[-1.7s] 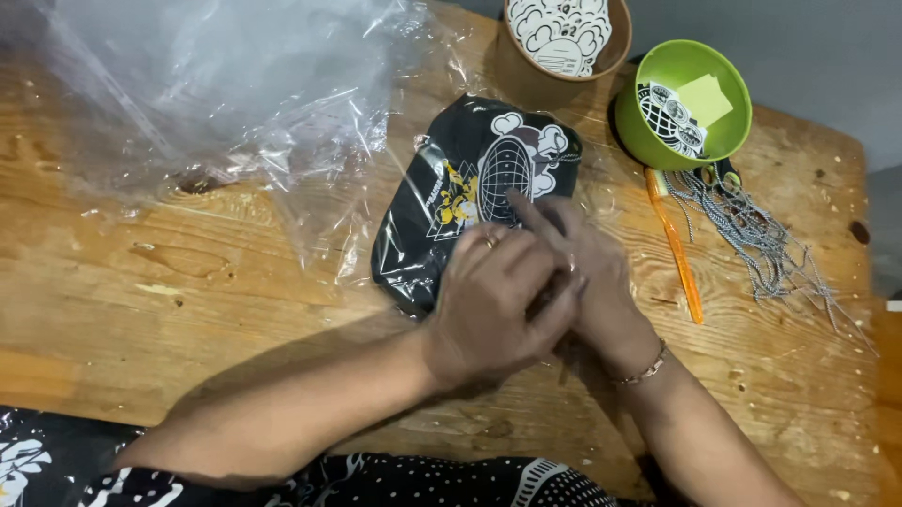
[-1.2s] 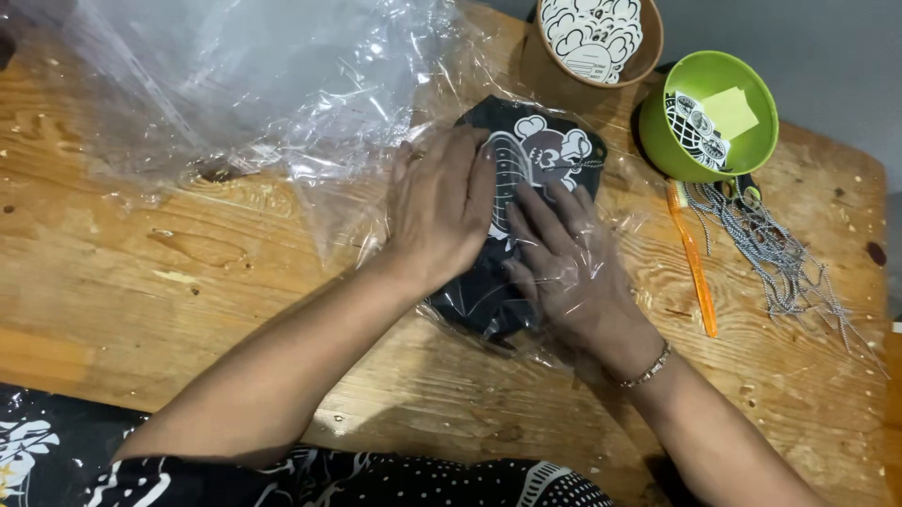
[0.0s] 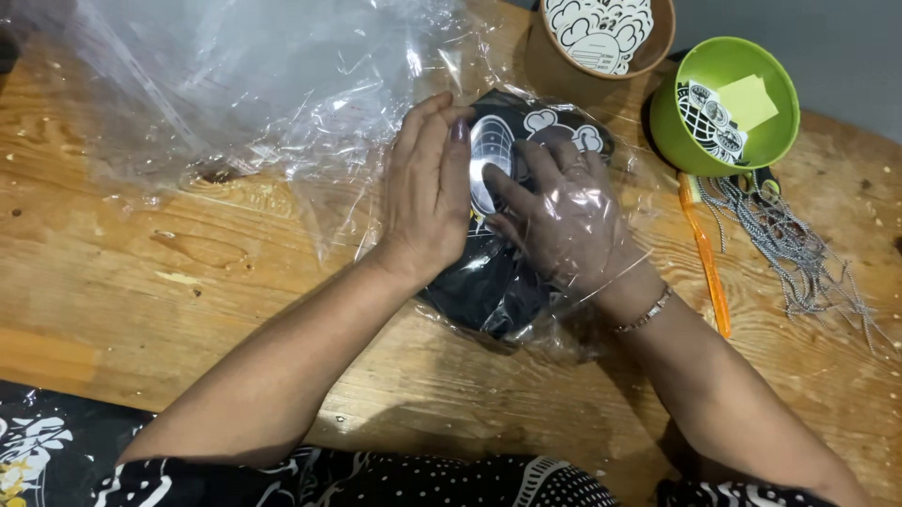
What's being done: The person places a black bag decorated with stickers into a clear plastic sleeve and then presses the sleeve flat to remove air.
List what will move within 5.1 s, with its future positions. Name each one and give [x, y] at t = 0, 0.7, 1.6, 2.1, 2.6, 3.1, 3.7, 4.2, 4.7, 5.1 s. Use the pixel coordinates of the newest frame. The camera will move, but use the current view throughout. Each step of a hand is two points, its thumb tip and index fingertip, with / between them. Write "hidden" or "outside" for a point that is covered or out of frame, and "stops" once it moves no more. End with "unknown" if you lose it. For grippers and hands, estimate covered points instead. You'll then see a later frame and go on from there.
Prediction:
black printed pouch bag: [500, 214] [500, 210] [501, 208] [502, 208] [497, 201] [468, 188] [468, 192] [454, 188] [454, 187] [436, 174]
clear plastic sleeve: [510, 223] [511, 219] [512, 217] [513, 216] [505, 219] [502, 219] [504, 223] [498, 220] [497, 219] [485, 204]
left hand: [452, 138]/[471, 114] [462, 143]/[478, 122] [476, 142]/[481, 133] [490, 153]/[487, 138] [552, 211]/[517, 139] [563, 243]/[543, 164] [589, 283]/[573, 200] [604, 315]/[589, 219] [570, 287]/[572, 216] [504, 269]/[533, 217]
right hand: [494, 220]/[489, 166] [473, 197]/[490, 144] [477, 194]/[476, 146] [480, 192]/[471, 147] [566, 255]/[575, 209] [547, 272]/[548, 247] [552, 287]/[538, 254] [545, 294]/[546, 246] [551, 296]/[543, 262] [529, 297]/[540, 245]

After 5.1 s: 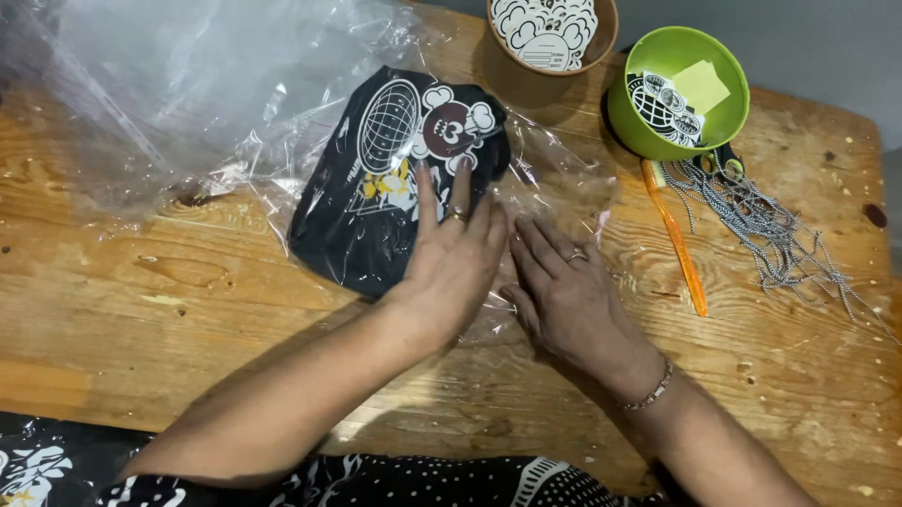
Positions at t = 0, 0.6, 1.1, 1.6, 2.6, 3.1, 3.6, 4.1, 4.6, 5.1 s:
black printed pouch bag: [400, 180] [389, 177] [384, 176] [378, 167] [371, 144] [376, 150] [380, 141] [383, 141] [379, 140] [373, 137]
clear plastic sleeve: [451, 206] [442, 203] [438, 202] [435, 195] [422, 176] [424, 192] [432, 187] [434, 186] [432, 184] [425, 181]
left hand: [474, 267]/[498, 214] [484, 278]/[496, 237] [496, 265]/[496, 201] [493, 242]/[495, 233] [552, 274]/[544, 255] [532, 242]/[517, 204] [534, 255]/[518, 209] [532, 245]/[496, 197] [534, 243]/[498, 200] [525, 229]/[493, 216]
right hand: [501, 291]/[507, 240] [510, 294]/[510, 244] [505, 291]/[505, 237] [507, 282]/[504, 240] [504, 235]/[493, 205] [486, 232]/[471, 192] [486, 226]/[468, 175] [502, 213]/[477, 155] [494, 202]/[483, 141] [493, 214]/[479, 176]

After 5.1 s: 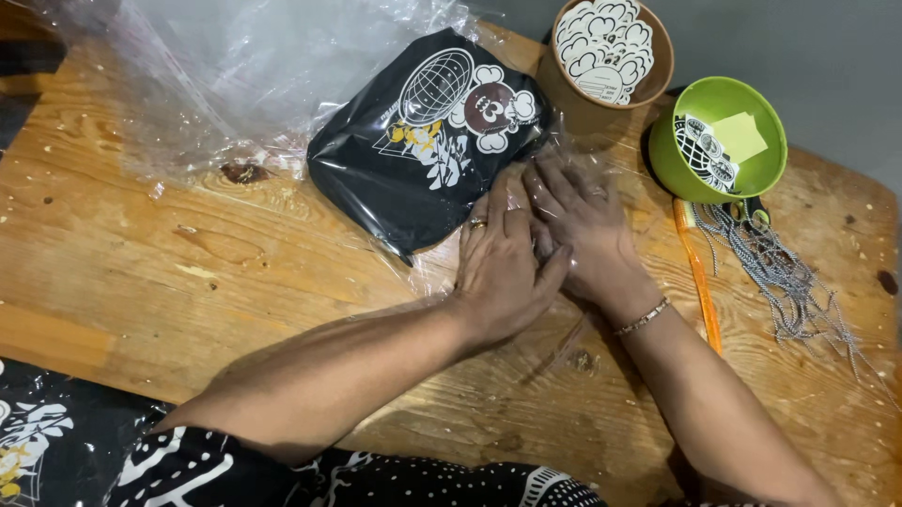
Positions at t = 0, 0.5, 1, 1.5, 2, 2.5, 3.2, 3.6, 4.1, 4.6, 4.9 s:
black printed pouch bag: [427, 141] [411, 130] [408, 127] [415, 129] [441, 159] [454, 167] stops
clear plastic sleeve: [471, 190] [462, 176] [462, 171] [467, 175] [488, 196] [507, 218] [509, 212] stops
left hand: [567, 250]/[533, 233] [549, 242]/[516, 210] [531, 228]/[501, 205] [536, 245]/[500, 219] [581, 290]/[587, 278] [576, 293]/[563, 226] [572, 320]/[566, 282] [547, 306]/[554, 253] [547, 322]/[534, 282] [547, 308]/[537, 252] [551, 310]/[539, 259]
right hand: [530, 231]/[521, 193] [525, 231]/[522, 182] [528, 229]/[521, 180] [532, 238]/[531, 192] [608, 261]/[590, 250] [670, 289]/[664, 306] [558, 257]/[580, 212] [563, 247]/[575, 199] [524, 228]/[548, 190] [529, 226]/[540, 204] [535, 220]/[540, 177]

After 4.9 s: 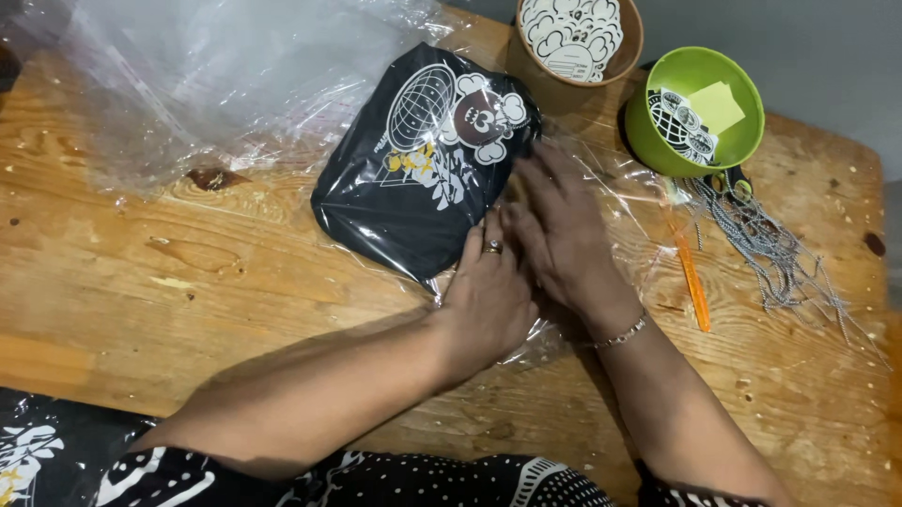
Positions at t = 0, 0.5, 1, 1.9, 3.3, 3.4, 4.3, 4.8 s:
black printed pouch bag: [424, 159] [424, 159] [425, 161] [430, 165] [431, 174] [431, 173] [436, 173] [443, 170]
clear plastic sleeve: [488, 199] [489, 199] [488, 200] [495, 208] [497, 224] [498, 227] [498, 223] [500, 234]
left hand: [533, 296]/[520, 245] [553, 305]/[531, 233] [546, 315]/[530, 240] [496, 244]/[513, 212] [521, 288]/[527, 238] [522, 296]/[526, 250] [520, 319]/[520, 261] [515, 305]/[505, 292]
right hand: [508, 205]/[510, 161] [542, 179]/[575, 133] [530, 190]/[570, 144] [508, 247]/[535, 181] [561, 316]/[594, 258] [538, 276]/[569, 212] [511, 224]/[555, 176] [574, 185]/[591, 160]

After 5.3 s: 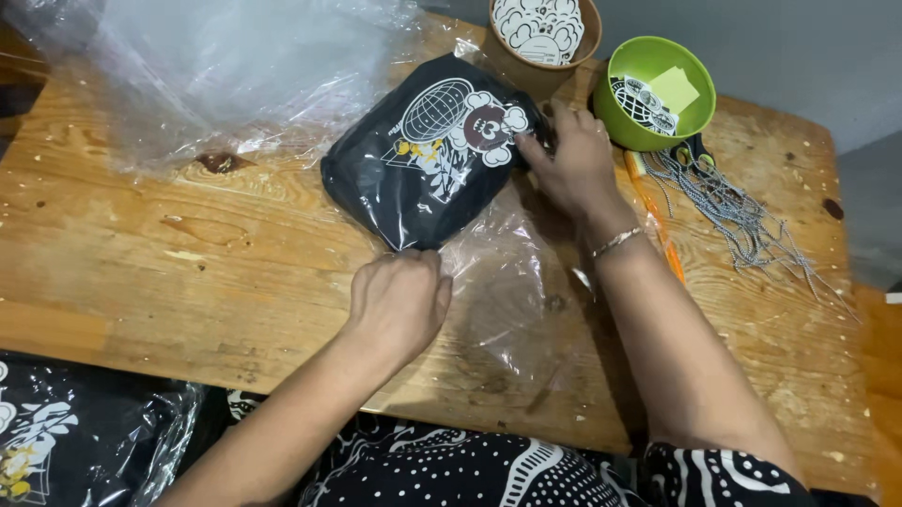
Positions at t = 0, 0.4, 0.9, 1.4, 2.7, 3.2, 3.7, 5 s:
black printed pouch bag: [430, 152] [434, 150] [431, 155] [421, 161] [439, 242] [455, 248] [478, 252] [491, 249]
clear plastic sleeve: [472, 208] [481, 211] [478, 212] [466, 226] [464, 194] [472, 193] [486, 193] [497, 191]
left hand: [449, 286]/[430, 279] [452, 273]/[430, 266] [516, 160]/[513, 141] [552, 162]/[535, 136] [395, 124]/[394, 140] [418, 130]/[408, 141] [420, 121]/[411, 132] [436, 129]/[427, 133]
right hand: [514, 144]/[546, 107] [542, 162]/[581, 124] [546, 157]/[562, 148] [553, 186]/[552, 148] [566, 207]/[567, 232] [553, 201]/[560, 192] [595, 186]/[596, 192] [620, 174]/[607, 171]

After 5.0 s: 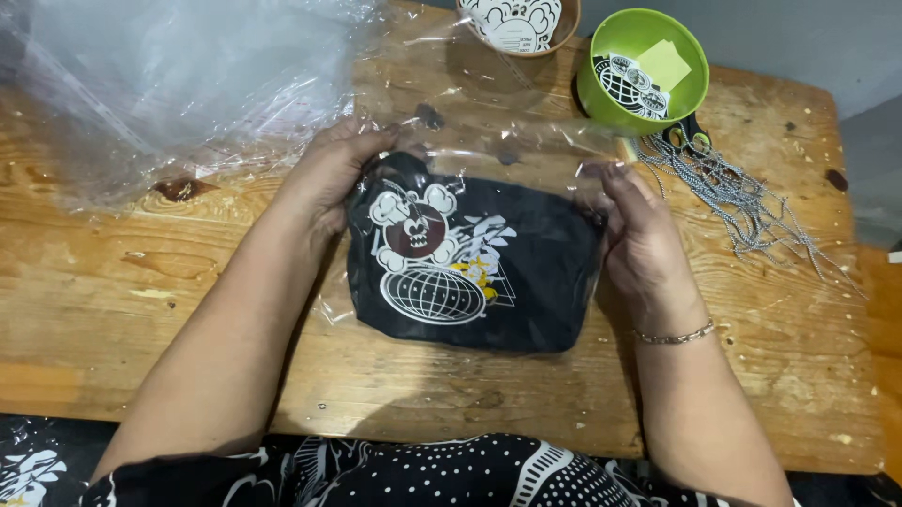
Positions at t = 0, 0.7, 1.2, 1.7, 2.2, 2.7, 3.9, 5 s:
black printed pouch bag: [475, 259] [488, 249] [497, 258] stops
clear plastic sleeve: [476, 197] [484, 191] [491, 193] [489, 193] stops
left hand: [405, 135]/[397, 140] [399, 111]/[409, 130] [421, 171]/[419, 168] [415, 136]/[422, 157] [414, 147]/[427, 170] [408, 144]/[393, 181] [509, 230]/[483, 180] [440, 170]/[413, 149]
right hand: [607, 170]/[594, 166] [579, 197]/[578, 194] [604, 179]/[604, 199] [610, 176]/[606, 206] [579, 198]/[623, 144] [474, 249]/[496, 185] [491, 243]/[506, 185] [527, 212]/[552, 165]

